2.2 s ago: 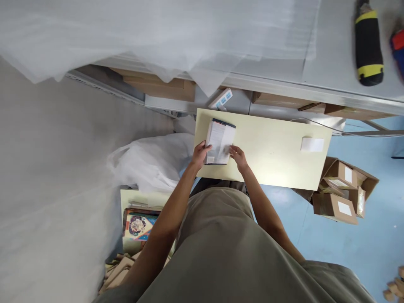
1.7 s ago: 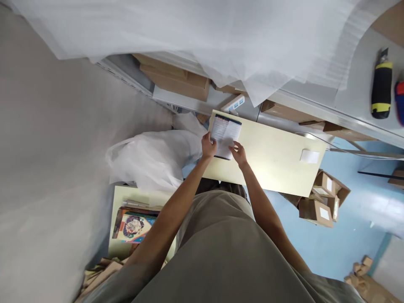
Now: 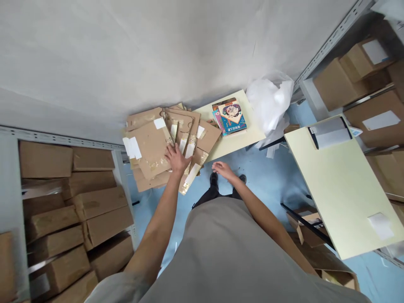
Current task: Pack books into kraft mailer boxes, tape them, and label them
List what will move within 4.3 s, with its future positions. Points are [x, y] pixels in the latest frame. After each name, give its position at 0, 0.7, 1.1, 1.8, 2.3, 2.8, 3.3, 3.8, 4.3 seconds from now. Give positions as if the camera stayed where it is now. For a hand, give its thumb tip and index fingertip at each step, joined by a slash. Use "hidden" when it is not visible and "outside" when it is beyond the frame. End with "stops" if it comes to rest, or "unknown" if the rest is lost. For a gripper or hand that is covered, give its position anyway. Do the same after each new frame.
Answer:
kraft cardboard box: [201, 150] [179, 139] [199, 124] [324, 216] [383, 244] outside outside outside outside
left hand: [195, 156]/[176, 144] [172, 153]/[168, 144] [187, 160]/[181, 149] [305, 179]/[310, 150] [389, 206]/[370, 192] outside outside/[398, 142] [381, 148]/[387, 136] [399, 173]/[390, 168]
right hand: [211, 165]/[214, 166] [183, 130]/[189, 133] [207, 132]/[219, 133] [348, 242]/[338, 229] outside outside outside outside outside

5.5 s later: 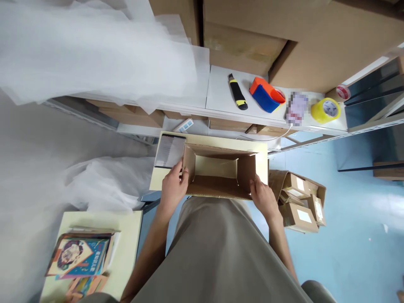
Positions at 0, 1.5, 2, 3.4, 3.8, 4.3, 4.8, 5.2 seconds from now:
kraft cardboard box: [219, 171] [219, 164] [222, 163] [224, 150] [224, 149] [219, 147] stops
orange and blue tape dispenser: [267, 95] [267, 95] [267, 95] [267, 95] [267, 95] [267, 95] [265, 93] [258, 131]
left hand: [186, 168]/[186, 156] [200, 165]/[185, 137] [199, 162]/[198, 155] [203, 147]/[202, 142] [203, 146]/[201, 142] [248, 123]/[253, 121] [257, 128]/[260, 124] [249, 151]/[246, 148]
right hand: [252, 182]/[252, 174] [246, 170]/[254, 159] [248, 168]/[249, 159] [252, 151]/[251, 146] [253, 151]/[251, 146] [267, 113]/[269, 104] [262, 101]/[263, 100] [255, 144]/[253, 141]

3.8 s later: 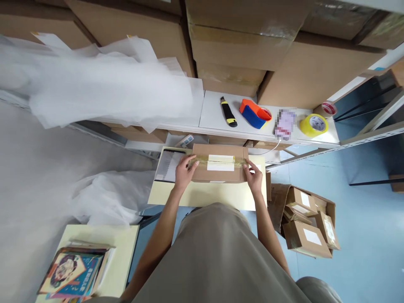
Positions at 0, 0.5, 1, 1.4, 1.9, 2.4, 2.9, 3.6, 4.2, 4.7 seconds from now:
kraft cardboard box: [219, 163] [215, 161] [215, 161] [215, 161] [215, 161] [215, 161] [215, 161] [215, 161] [216, 163] [210, 163]
orange and blue tape dispenser: [254, 114] [254, 114] [254, 112] [243, 147] [210, 166] [197, 180] [189, 181] [168, 146] [169, 144] [168, 149]
left hand: [197, 161]/[196, 156] [235, 139]/[240, 137] [242, 144]/[245, 140] [235, 165]/[232, 163] [193, 174]/[196, 165] [165, 167]/[175, 168] [173, 169]/[181, 174] [184, 158]/[188, 164] [195, 164]/[193, 161] [195, 167]/[189, 149]
right hand: [245, 164]/[245, 160] [254, 130]/[256, 121] [251, 118]/[252, 117] [240, 159]/[241, 156] [203, 177]/[213, 173] [191, 190]/[203, 183] [178, 184]/[199, 186] [156, 148]/[181, 150] [157, 146]/[183, 148] [157, 153]/[181, 152]

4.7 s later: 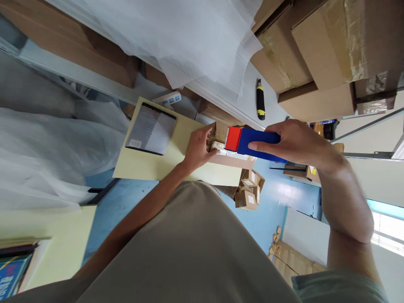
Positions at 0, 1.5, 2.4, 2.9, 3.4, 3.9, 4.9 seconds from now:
kraft cardboard box: [224, 147] [231, 152] [225, 154] [222, 154] [222, 154] [223, 153] [263, 169]
orange and blue tape dispenser: [255, 143] [252, 157] [257, 161] [263, 165] [255, 164] [255, 164] [284, 126]
left hand: [217, 151]/[213, 128] [213, 156]/[213, 142] [202, 143]/[199, 142] [202, 144]/[199, 144] [203, 145]/[199, 144] [203, 144]/[200, 143] [294, 153]/[293, 141]
right hand: [246, 145]/[270, 151] [246, 156]/[259, 160] [258, 162]/[262, 166] [263, 165]/[267, 168] [256, 166]/[259, 167] [256, 167]/[258, 167] [282, 137]/[281, 133]

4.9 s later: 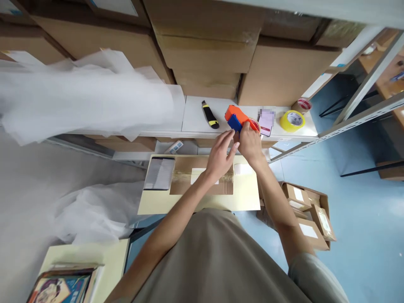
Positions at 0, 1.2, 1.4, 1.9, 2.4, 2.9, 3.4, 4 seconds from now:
kraft cardboard box: [201, 176] [200, 175] [200, 180] [204, 184] [202, 184] [207, 173] [205, 173] [204, 179]
left hand: [238, 145]/[238, 131] [178, 175]/[178, 177] [170, 186]/[170, 179] [173, 205]/[178, 202] [178, 178]/[179, 174] [175, 190]/[176, 188] [177, 177]/[181, 172] [189, 191]/[187, 188]
right hand: [239, 132]/[242, 128] [225, 174]/[228, 174] [229, 184]/[230, 178] [227, 200]/[225, 201] unknown

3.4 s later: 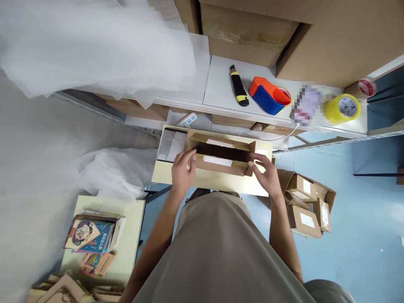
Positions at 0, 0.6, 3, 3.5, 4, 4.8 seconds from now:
book wrapped in white foam sheet: [172, 145] [172, 145] [173, 146] [143, 136] [206, 155] [238, 182]
left hand: [194, 156]/[198, 151] [204, 171]/[201, 168] [166, 148]/[162, 150] [129, 144]/[135, 140] [177, 171]/[172, 164] [218, 189]/[208, 181]
right hand: [250, 162]/[250, 153] [244, 150]/[242, 136] unknown

